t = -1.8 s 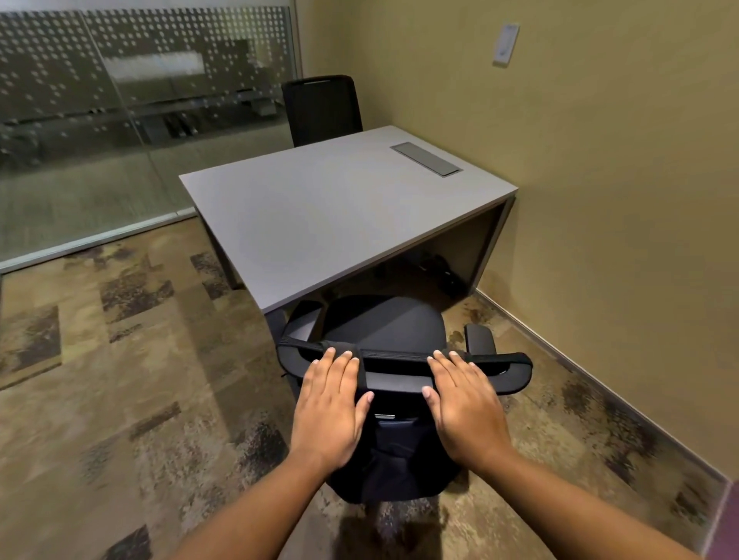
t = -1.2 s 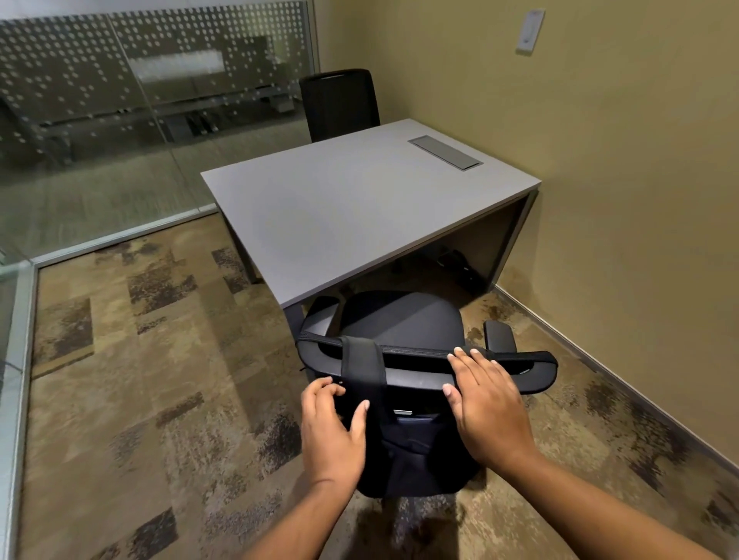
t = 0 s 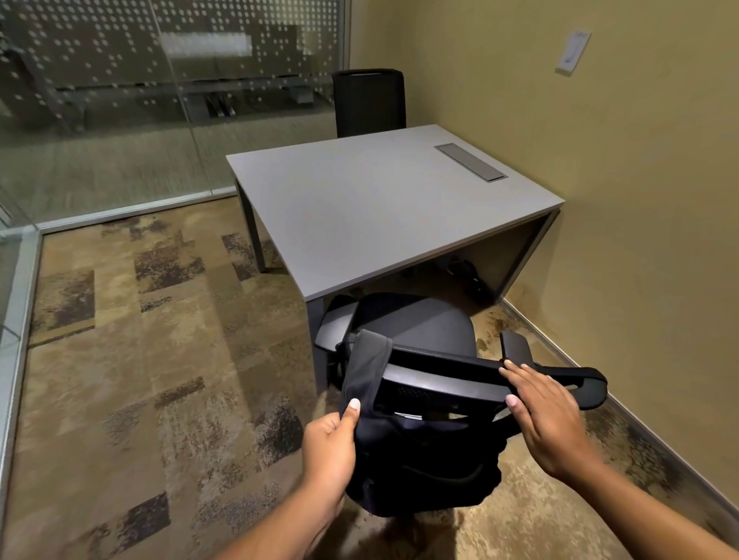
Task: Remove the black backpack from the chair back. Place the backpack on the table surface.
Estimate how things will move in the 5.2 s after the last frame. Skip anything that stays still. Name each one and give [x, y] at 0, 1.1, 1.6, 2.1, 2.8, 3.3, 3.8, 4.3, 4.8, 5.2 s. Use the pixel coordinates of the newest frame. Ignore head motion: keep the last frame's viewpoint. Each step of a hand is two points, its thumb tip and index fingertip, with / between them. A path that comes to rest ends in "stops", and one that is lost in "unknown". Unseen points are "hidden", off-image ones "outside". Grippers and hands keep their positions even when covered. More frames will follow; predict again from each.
black backpack: [421, 464] [414, 451] [448, 476] [485, 499] [569, 537] outside outside outside outside outside
left hand: [356, 400]/[341, 438] [340, 376]/[344, 384] [380, 418]/[389, 436] [443, 429]/[437, 453] [574, 436]/[551, 468] [705, 475]/[597, 493] [596, 465]/[625, 506] [619, 537]/[598, 493] [679, 429]/[708, 367] [718, 352]/outside
right hand: [511, 393]/[502, 367] [516, 389]/[503, 362] [545, 414]/[554, 416] [585, 425]/[593, 422] [661, 444]/[662, 435] [644, 548]/[669, 483] outside/[659, 541] outside/[733, 508] outside outside

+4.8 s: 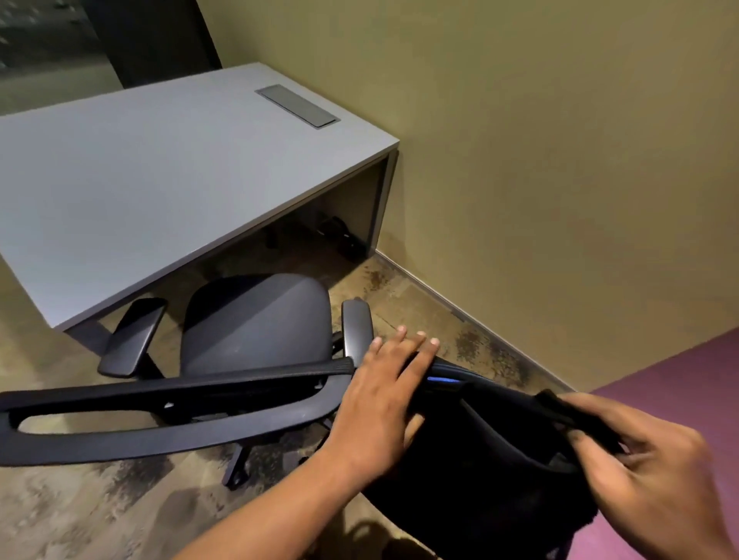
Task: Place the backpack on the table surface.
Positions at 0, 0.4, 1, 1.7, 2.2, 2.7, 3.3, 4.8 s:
black backpack: [485, 473] [534, 364] [499, 235] [446, 110] [416, 52] [375, 52] [366, 49] [362, 71]
left hand: [418, 410]/[433, 338] [459, 309]/[482, 273] [458, 194]/[468, 173] [409, 75]/[420, 58] outside outside [375, 61]/[348, 46] [356, 89]/[345, 77]
right hand: [564, 428]/[552, 399] [608, 310]/[587, 284] [547, 174]/[523, 181] [483, 55]/[464, 63] outside outside [376, 12]/outside [371, 82]/[367, 86]

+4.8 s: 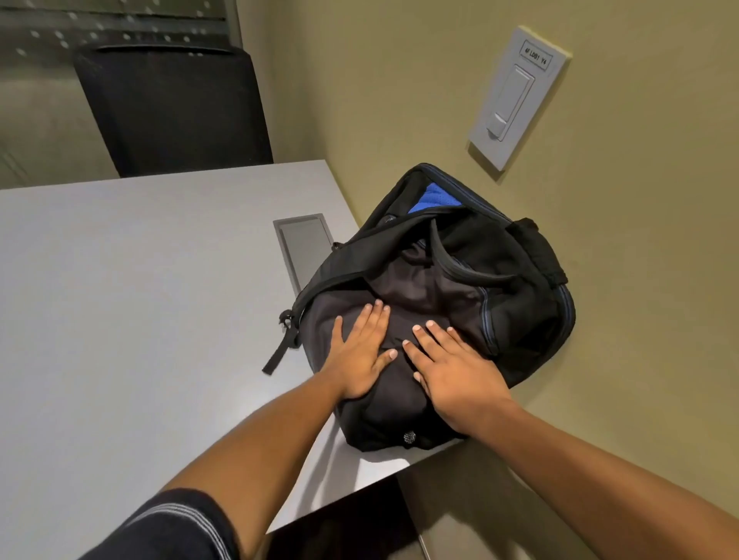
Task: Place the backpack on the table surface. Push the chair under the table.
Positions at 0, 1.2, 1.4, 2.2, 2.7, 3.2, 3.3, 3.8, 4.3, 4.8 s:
left hand: [395, 347]/[385, 305] [359, 436]/[336, 389] [356, 520]/[328, 463] outside outside unknown
right hand: [421, 372]/[419, 352] [422, 432]/[421, 394] [431, 490]/[423, 437] outside outside unknown

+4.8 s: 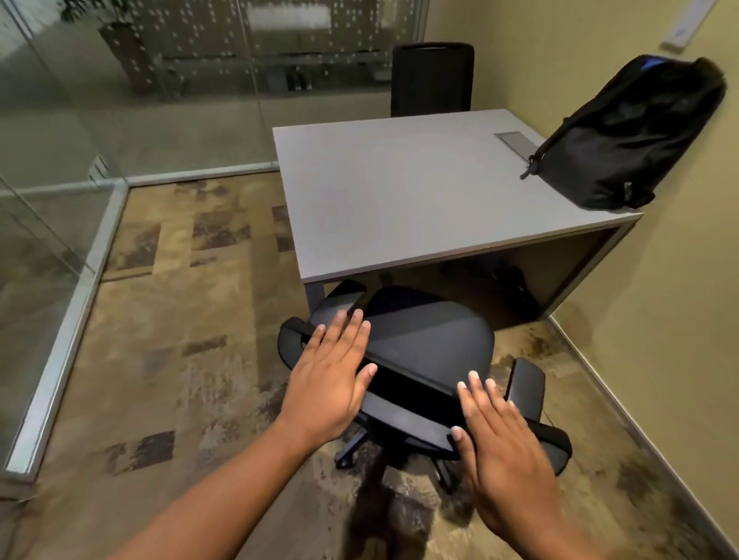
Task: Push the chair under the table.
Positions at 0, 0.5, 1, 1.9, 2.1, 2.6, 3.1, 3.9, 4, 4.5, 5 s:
black office chair with armrests: [418, 372] [418, 370] [428, 369] [434, 360] [440, 352] [470, 332] [484, 311] [473, 277] [473, 275] [496, 255] [515, 238]
left hand: [371, 363]/[363, 322] [375, 365]/[374, 343] [419, 396]/[410, 377] [432, 383]/[420, 369] [445, 371]/[431, 359] [481, 340]/[463, 331] [490, 306]/[473, 300] [482, 272]/[470, 269] [481, 268]/[469, 266] [496, 247]/[483, 244] [508, 222]/[495, 223]
right hand: [457, 425]/[460, 381] [467, 428]/[468, 397] [520, 432]/[515, 396] [534, 408]/[526, 376] [545, 391]/[534, 362] [565, 345]/[550, 325] [568, 311]/[554, 296] [553, 269]/[541, 262] [550, 266]/[539, 261] [559, 242]/[545, 236] [563, 222]/[550, 220]

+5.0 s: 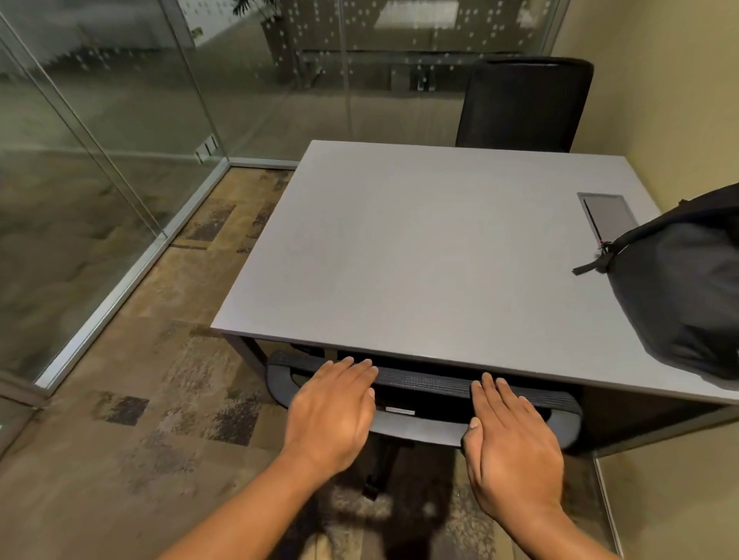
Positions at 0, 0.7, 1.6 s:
black office chair with armrests: [421, 398] [428, 380] [431, 380]
left hand: [367, 390]/[373, 374] [381, 362]/[385, 352] [392, 320]/[371, 281]
right hand: [476, 421]/[480, 398] [485, 390]/[487, 370] [490, 388]/[491, 366]

